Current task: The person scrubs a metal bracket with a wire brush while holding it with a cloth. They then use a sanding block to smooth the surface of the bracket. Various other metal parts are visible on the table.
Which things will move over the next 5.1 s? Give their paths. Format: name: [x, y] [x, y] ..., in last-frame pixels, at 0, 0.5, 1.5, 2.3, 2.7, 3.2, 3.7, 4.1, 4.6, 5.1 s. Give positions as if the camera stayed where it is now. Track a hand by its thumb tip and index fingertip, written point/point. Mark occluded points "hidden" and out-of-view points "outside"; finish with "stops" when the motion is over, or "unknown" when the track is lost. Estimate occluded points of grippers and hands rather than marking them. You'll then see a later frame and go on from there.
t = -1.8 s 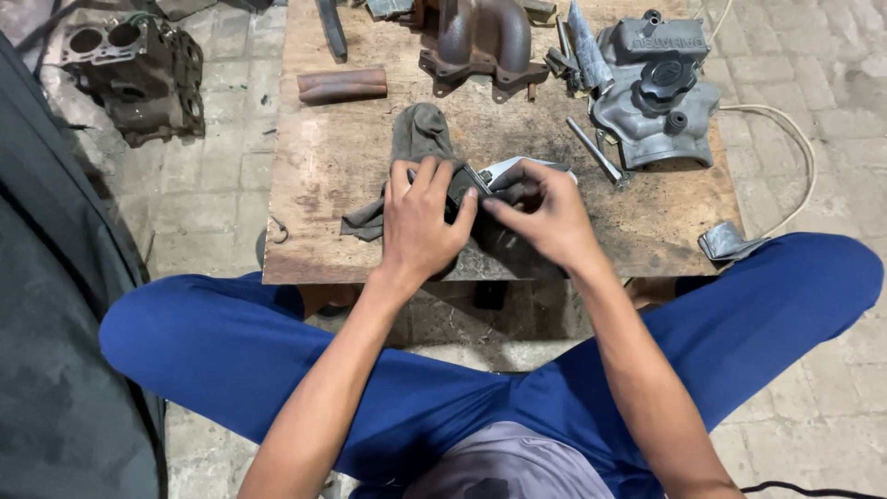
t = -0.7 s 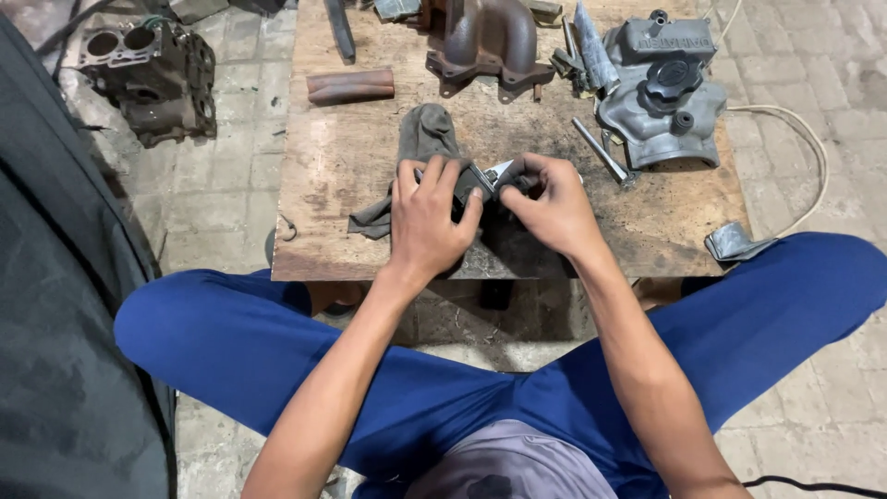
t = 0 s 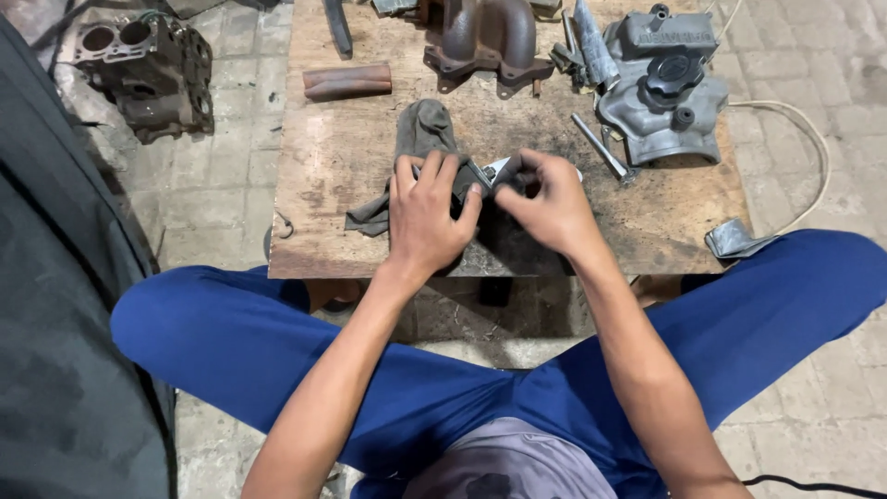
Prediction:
left hand: [477, 191]/[462, 167] [477, 191]/[464, 166] [473, 188]/[459, 167] [474, 189]/[458, 167] [475, 189]/[459, 168] [476, 190]/[458, 167] [476, 188]/[458, 163] [479, 192]/[459, 165] [485, 196]/[463, 161] [479, 225]/[461, 163]
right hand: [498, 191]/[498, 187] [500, 191]/[498, 187] [493, 198]/[493, 186] [495, 193]/[492, 184] [499, 193]/[490, 181] [497, 199]/[498, 187] [546, 197]/[537, 175] [515, 308]/[498, 293] [479, 326]/[491, 317] [479, 344]/[463, 312]

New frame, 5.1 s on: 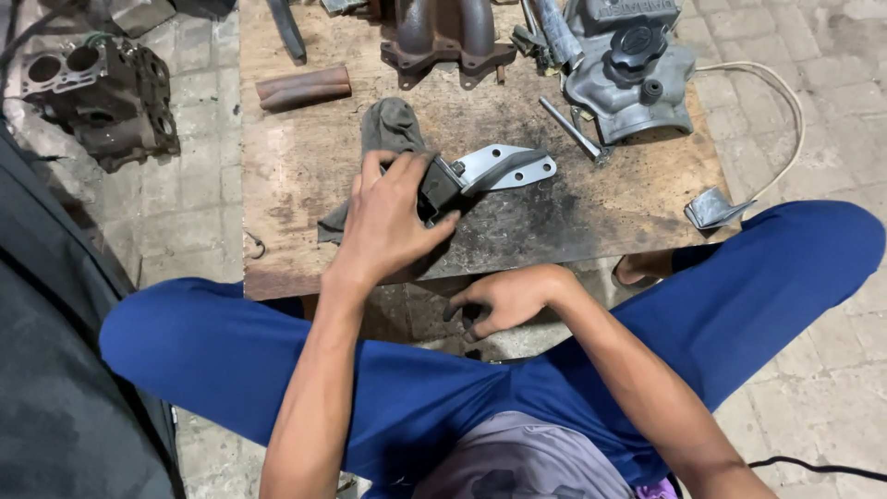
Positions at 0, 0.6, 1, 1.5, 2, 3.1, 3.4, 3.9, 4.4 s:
wire brush: [284, 22] [284, 22] [284, 22] [284, 22] [284, 22] [284, 22] [284, 22] outside outside
left hand: [455, 223]/[430, 162] [456, 207]/[429, 154] [456, 205]/[428, 148] [453, 204]/[422, 148] [458, 201]/[427, 143] [397, 103]/[378, 102] [276, 55]/[253, 54] [298, 44]/[284, 55] outside
right hand: [468, 343]/[452, 311] [474, 347]/[461, 333] [479, 351]/[457, 353] [504, 222]/[484, 205] [582, 101]/[573, 78] [566, 167]/[565, 127] [569, 154]/[561, 112] [562, 153]/[549, 107] [567, 96]/[570, 42]

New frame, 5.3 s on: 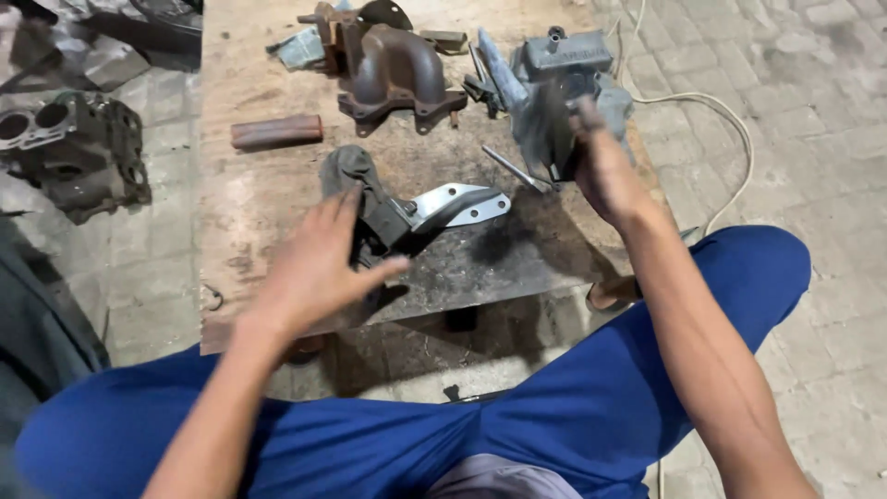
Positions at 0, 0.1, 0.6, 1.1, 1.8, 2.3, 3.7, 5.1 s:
metal mounting bracket: [410, 218] [412, 218] [422, 218] [424, 215] [414, 222] [422, 217] [398, 225] [392, 226]
wire brush: [559, 128] [533, 169] [460, 197] [478, 183] [451, 207] [480, 192] [488, 206] [431, 206]
left hand: [404, 265]/[355, 189] [406, 285]/[361, 192] [396, 276]/[380, 209] [402, 278]/[383, 208] [414, 288]/[385, 210] [419, 286]/[388, 207] [381, 293]/[360, 215] [387, 258]/[367, 215]
right hand: [586, 106]/[550, 103] [539, 132]/[537, 165] [467, 161]/[480, 175] [484, 154]/[495, 171] [463, 172]/[471, 191] [485, 163]/[484, 165] [487, 171]/[492, 178] [435, 173]/[442, 175]

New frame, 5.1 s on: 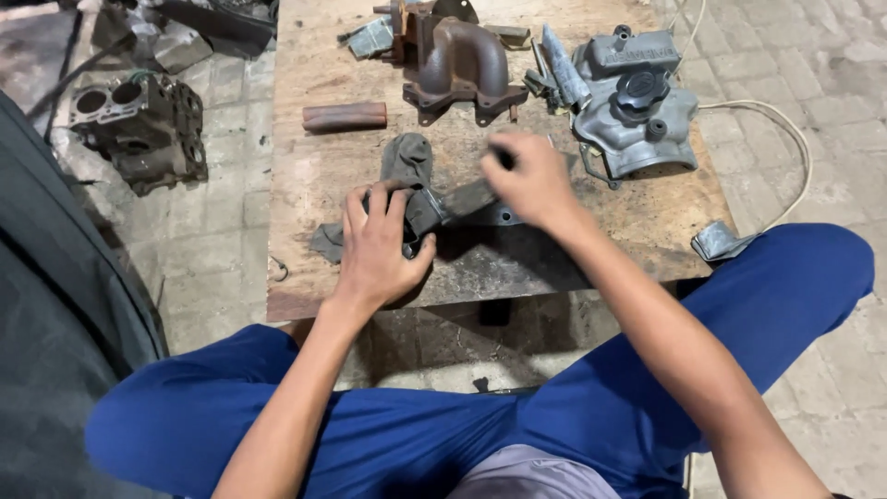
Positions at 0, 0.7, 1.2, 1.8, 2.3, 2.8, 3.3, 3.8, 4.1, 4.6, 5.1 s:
wire brush: [482, 190] [514, 174] [505, 177] [464, 209] [498, 178] [517, 167] [500, 168] [476, 179] [505, 169] [488, 179] [457, 203]
right hand: [480, 159]/[486, 161] [515, 151]/[521, 156] [510, 154]/[517, 149] [462, 178]/[470, 176] [491, 157]/[499, 157] [519, 146]/[528, 153] [507, 144]/[509, 168] [468, 154]/[473, 159] [497, 142]/[500, 154] [477, 147]/[476, 151] [443, 170]/[448, 171]

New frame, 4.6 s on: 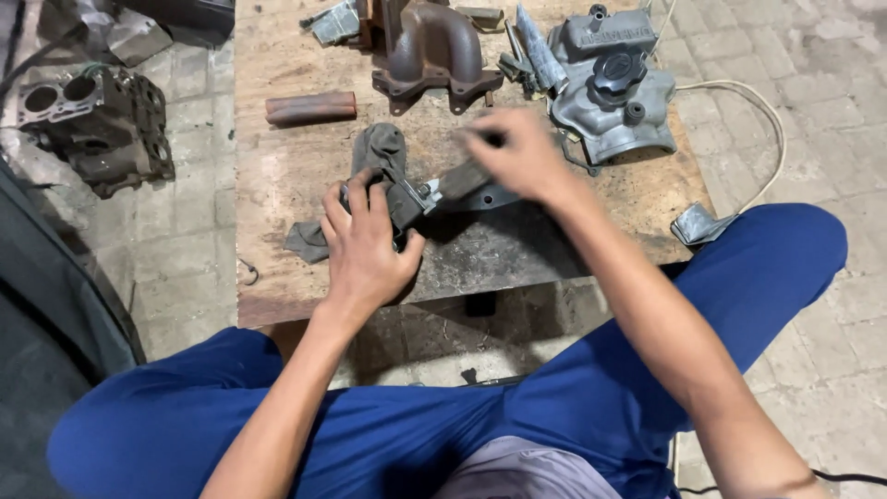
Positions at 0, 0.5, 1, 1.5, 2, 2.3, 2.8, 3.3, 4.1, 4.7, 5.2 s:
wire brush: [474, 172] [443, 197] [433, 208] [453, 182] [480, 163] [439, 195] [453, 181] [476, 164] [456, 181] [493, 158] [457, 185]
right hand: [462, 138]/[461, 142] [428, 163]/[433, 165] [421, 166]/[443, 182] [441, 149]/[460, 169] [476, 138]/[486, 153] [427, 161]/[450, 173] [447, 154]/[463, 175] [475, 141]/[484, 159] [450, 154]/[459, 165] [489, 135]/[494, 147] [453, 155]/[463, 162]

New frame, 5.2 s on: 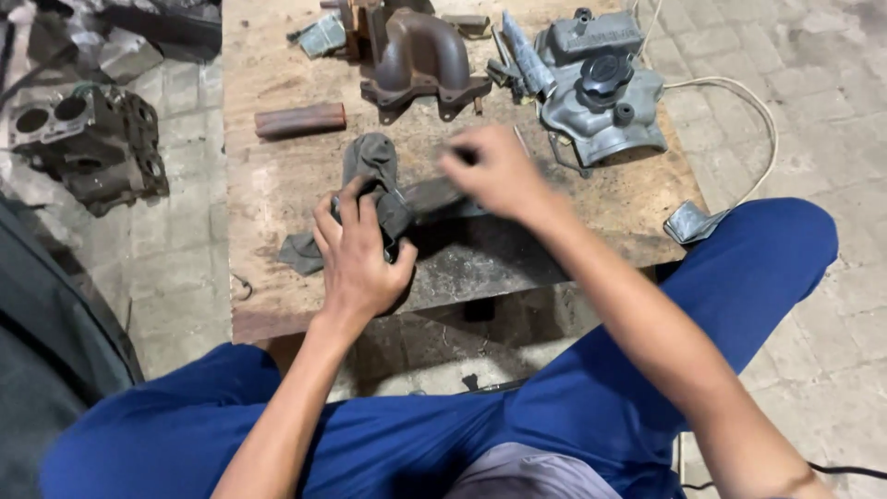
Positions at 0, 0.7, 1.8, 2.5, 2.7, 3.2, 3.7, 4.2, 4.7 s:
metal mounting bracket: [399, 211] [418, 208] [436, 217] [434, 215] [426, 213] stops
wire brush: [443, 191] [496, 160] [618, 144] [599, 159] [593, 164] [576, 174] [571, 184] [566, 182] [509, 182]
left hand: [407, 247]/[382, 202] [410, 247]/[385, 198] [416, 254]/[406, 209] [417, 252]/[405, 203] [414, 248]/[397, 200] [414, 245]/[393, 198] [377, 209]/[357, 173] [410, 212]/[378, 199] [418, 201]/[391, 199]
right hand: [438, 162]/[448, 168] [493, 140]/[503, 148] [619, 103]/[628, 121] [593, 118]/[599, 133] [588, 121]/[591, 129] [583, 139]/[566, 135] [574, 143]/[555, 137] [573, 128]/[543, 140] [506, 158]/[502, 171]

